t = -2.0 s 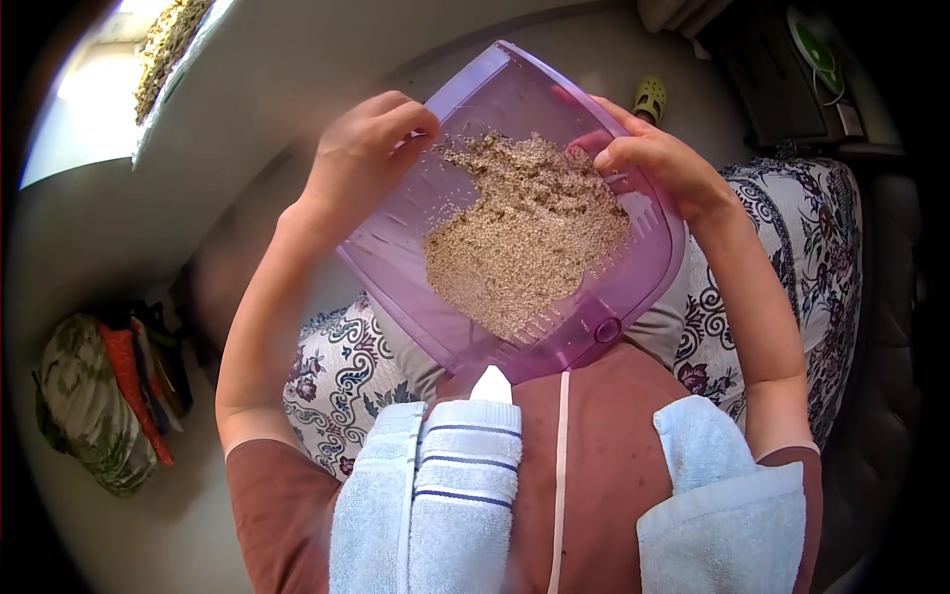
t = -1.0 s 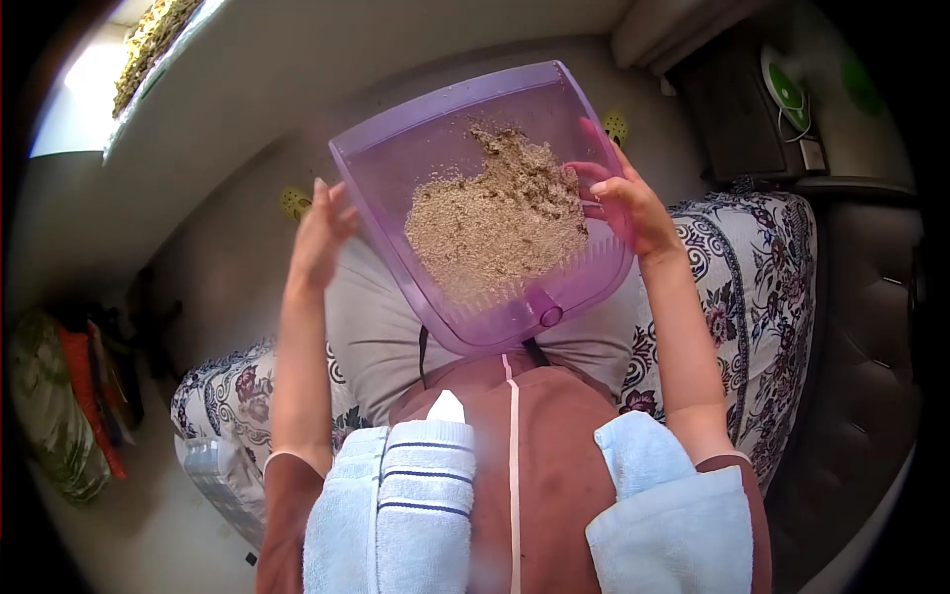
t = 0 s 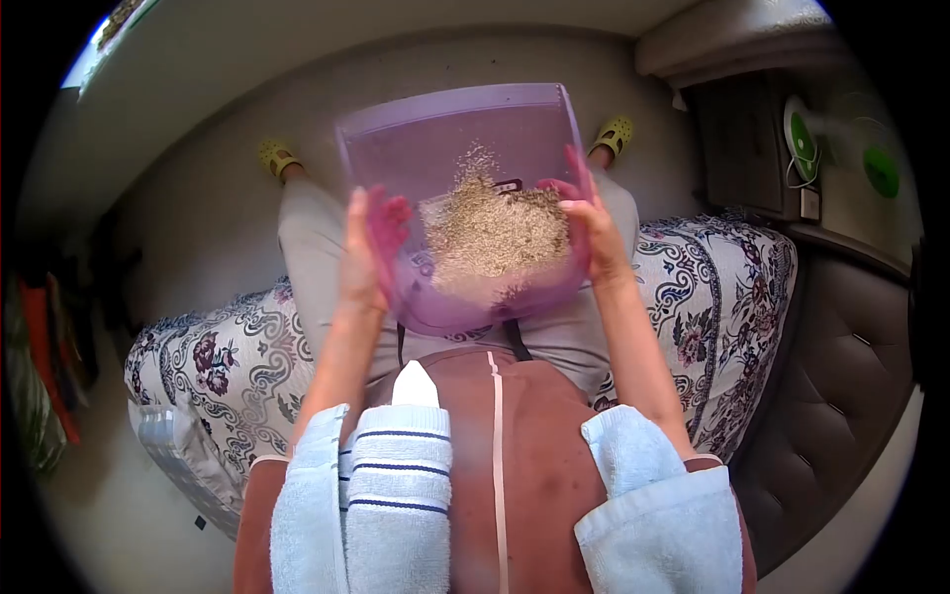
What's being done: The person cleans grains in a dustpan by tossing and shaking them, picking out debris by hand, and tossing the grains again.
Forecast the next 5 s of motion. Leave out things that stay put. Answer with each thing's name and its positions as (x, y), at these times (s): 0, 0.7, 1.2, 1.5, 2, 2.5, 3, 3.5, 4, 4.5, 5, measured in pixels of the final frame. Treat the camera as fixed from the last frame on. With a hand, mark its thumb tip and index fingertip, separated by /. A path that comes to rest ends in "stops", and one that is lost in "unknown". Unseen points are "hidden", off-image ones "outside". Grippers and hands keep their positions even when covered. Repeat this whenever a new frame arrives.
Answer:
translucent purple dustpan with grains: (469, 211) (484, 214) (497, 222) (456, 232) (465, 238) (472, 259) (485, 258) (493, 259) (502, 258) (509, 253) (510, 245)
left hand: (358, 193)/(390, 191) (385, 181)/(412, 179) (386, 196)/(418, 193) (343, 195)/(374, 202) (333, 211)/(338, 199) (535, 225)/(548, 212) (530, 213)/(542, 204) (489, 193)/(510, 186) (475, 165)/(514, 146) (468, 152)/(493, 140) (482, 144)/(515, 122)
right hand: (564, 205)/(565, 153) (583, 203)/(580, 157) (597, 214)/(593, 166) (544, 218)/(542, 174) (558, 225)/(552, 175) (561, 214)/(538, 156) (578, 223)/(552, 153) (583, 226)/(557, 149) (599, 230)/(568, 150) (607, 227)/(578, 150) (610, 219)/(584, 152)

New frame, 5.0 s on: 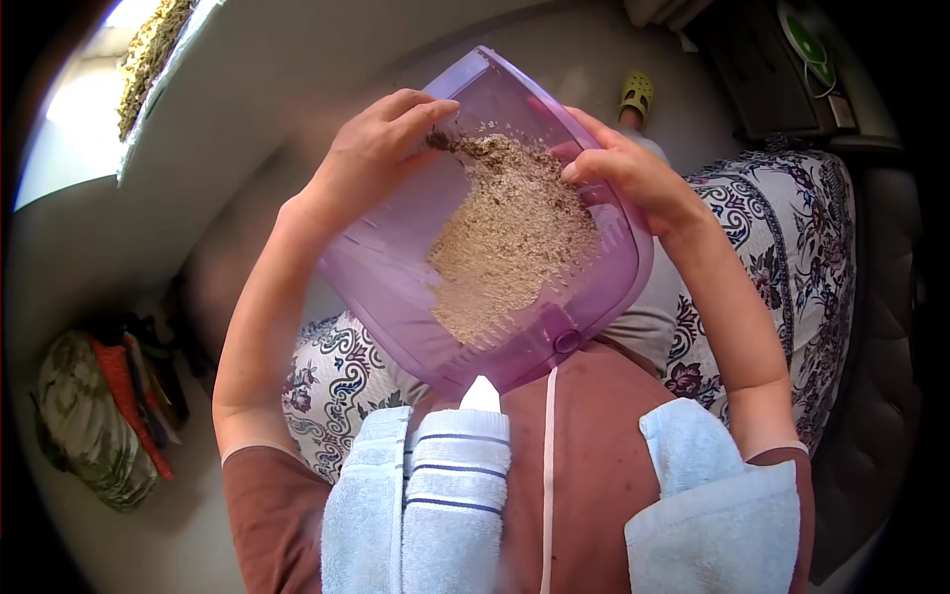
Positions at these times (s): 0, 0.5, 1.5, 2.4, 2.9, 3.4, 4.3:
translucent purple dustpan with grains: (487, 226) (493, 218) (499, 213) (502, 211) (499, 209) (505, 204) (510, 200)
left hand: (437, 146)/(455, 116) (440, 132)/(453, 120) (454, 108)/(456, 100) (404, 99)/(415, 86) (494, 137)/(493, 126) (361, 72)/(365, 60) (510, 129)/(502, 123)
right hand: (568, 172)/(539, 116) (575, 166)/(550, 115) (584, 165)/(558, 114) (589, 160)/(562, 111) (587, 158)/(552, 102) (597, 154)/(565, 97) (603, 155)/(576, 94)

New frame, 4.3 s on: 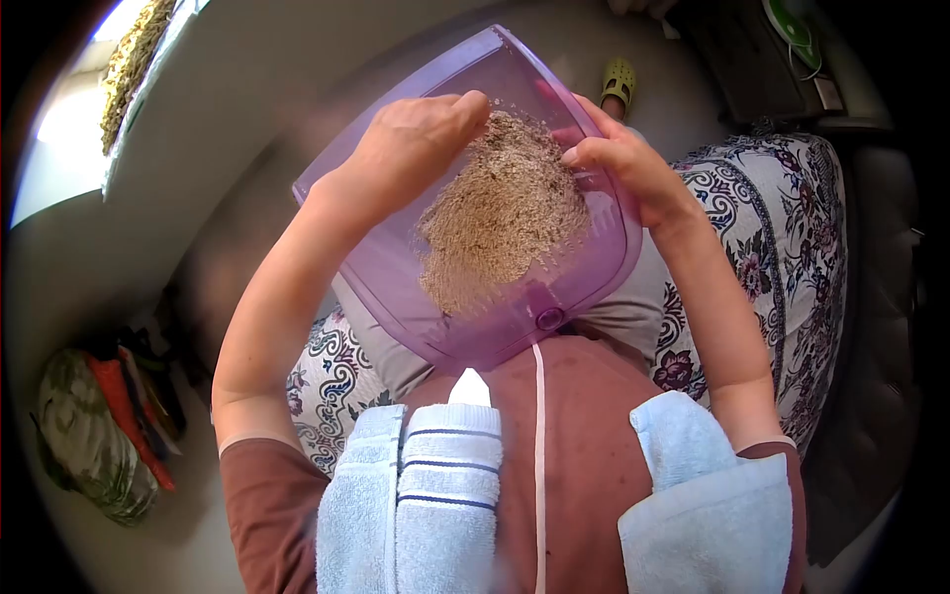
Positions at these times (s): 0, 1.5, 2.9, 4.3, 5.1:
translucent purple dustpan with grains: (478, 205) (476, 174) (427, 190) (409, 169) (436, 167)
left hand: (475, 132)/(468, 127) (324, 198)/(341, 165) (234, 249)/(255, 182) (213, 254)/(232, 174) (271, 220)/(280, 171)
right hand: (568, 155)/(541, 92) (621, 124)/(601, 102) (667, 106)/(607, 61) (708, 110)/(639, 41) (627, 129)/(601, 82)

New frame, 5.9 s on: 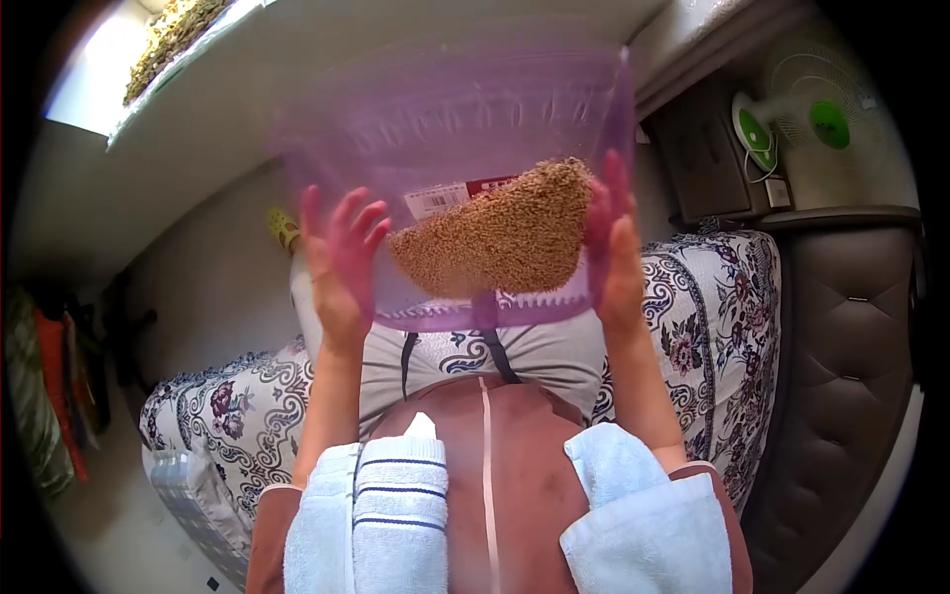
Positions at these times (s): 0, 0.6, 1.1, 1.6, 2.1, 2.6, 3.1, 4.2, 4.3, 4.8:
translucent purple dustpan with grains: (468, 190) (468, 188) (462, 218) (463, 261) (462, 251) (452, 195) (458, 226) (460, 250) (477, 257) (464, 244)
left hand: (319, 228)/(327, 181) (294, 223)/(311, 171) (320, 213)/(332, 179) (350, 240)/(362, 214) (344, 254)/(351, 220) (278, 229)/(291, 174) (298, 219)/(323, 183) (345, 233)/(353, 205) (381, 225)/(386, 197) (383, 239)/(373, 214)
right hand: (626, 213)/(606, 161) (624, 207)/(600, 163) (593, 202)/(579, 176) (572, 236)/(555, 217) (573, 259)/(556, 231) (624, 222)/(600, 174) (626, 206)/(596, 174) (574, 229)/(563, 203) (574, 227)/(563, 208) (556, 213)/(546, 186)

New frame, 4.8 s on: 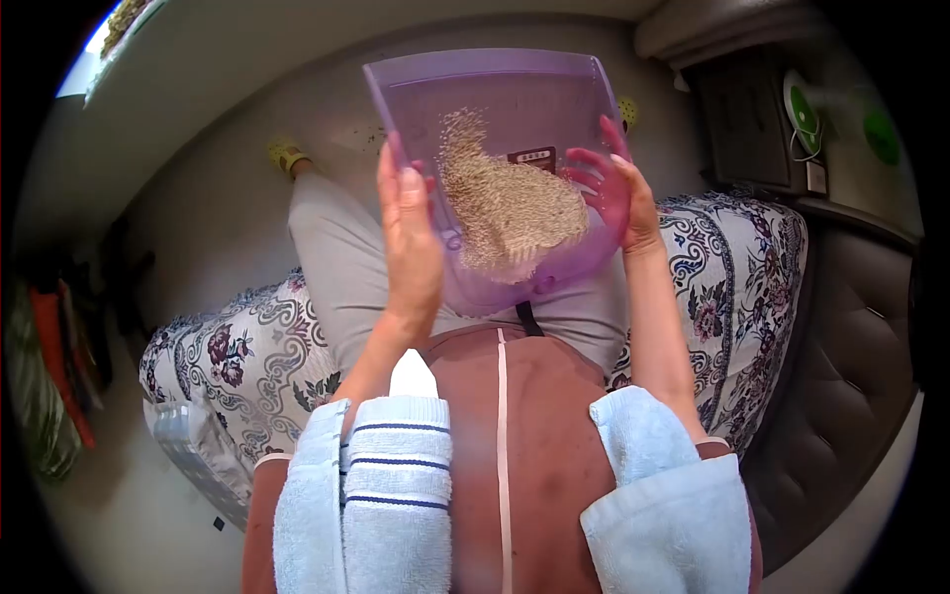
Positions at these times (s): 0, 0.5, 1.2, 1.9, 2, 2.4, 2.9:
translucent purple dustpan with grains: (505, 181) (482, 181) (490, 187) (444, 200) (465, 194) (451, 199) (481, 199)
left hand: (408, 173)/(392, 139) (367, 171)/(365, 145) (386, 170)/(378, 141) (322, 184)/(330, 163) (345, 180)/(350, 156) (327, 184)/(335, 160) (374, 177)/(374, 150)
right hand: (613, 157)/(600, 123) (594, 161)/(588, 127) (596, 164)/(583, 138) (553, 189)/(556, 152) (562, 178)/(560, 148) (551, 188)/(554, 151) (587, 168)/(578, 148)

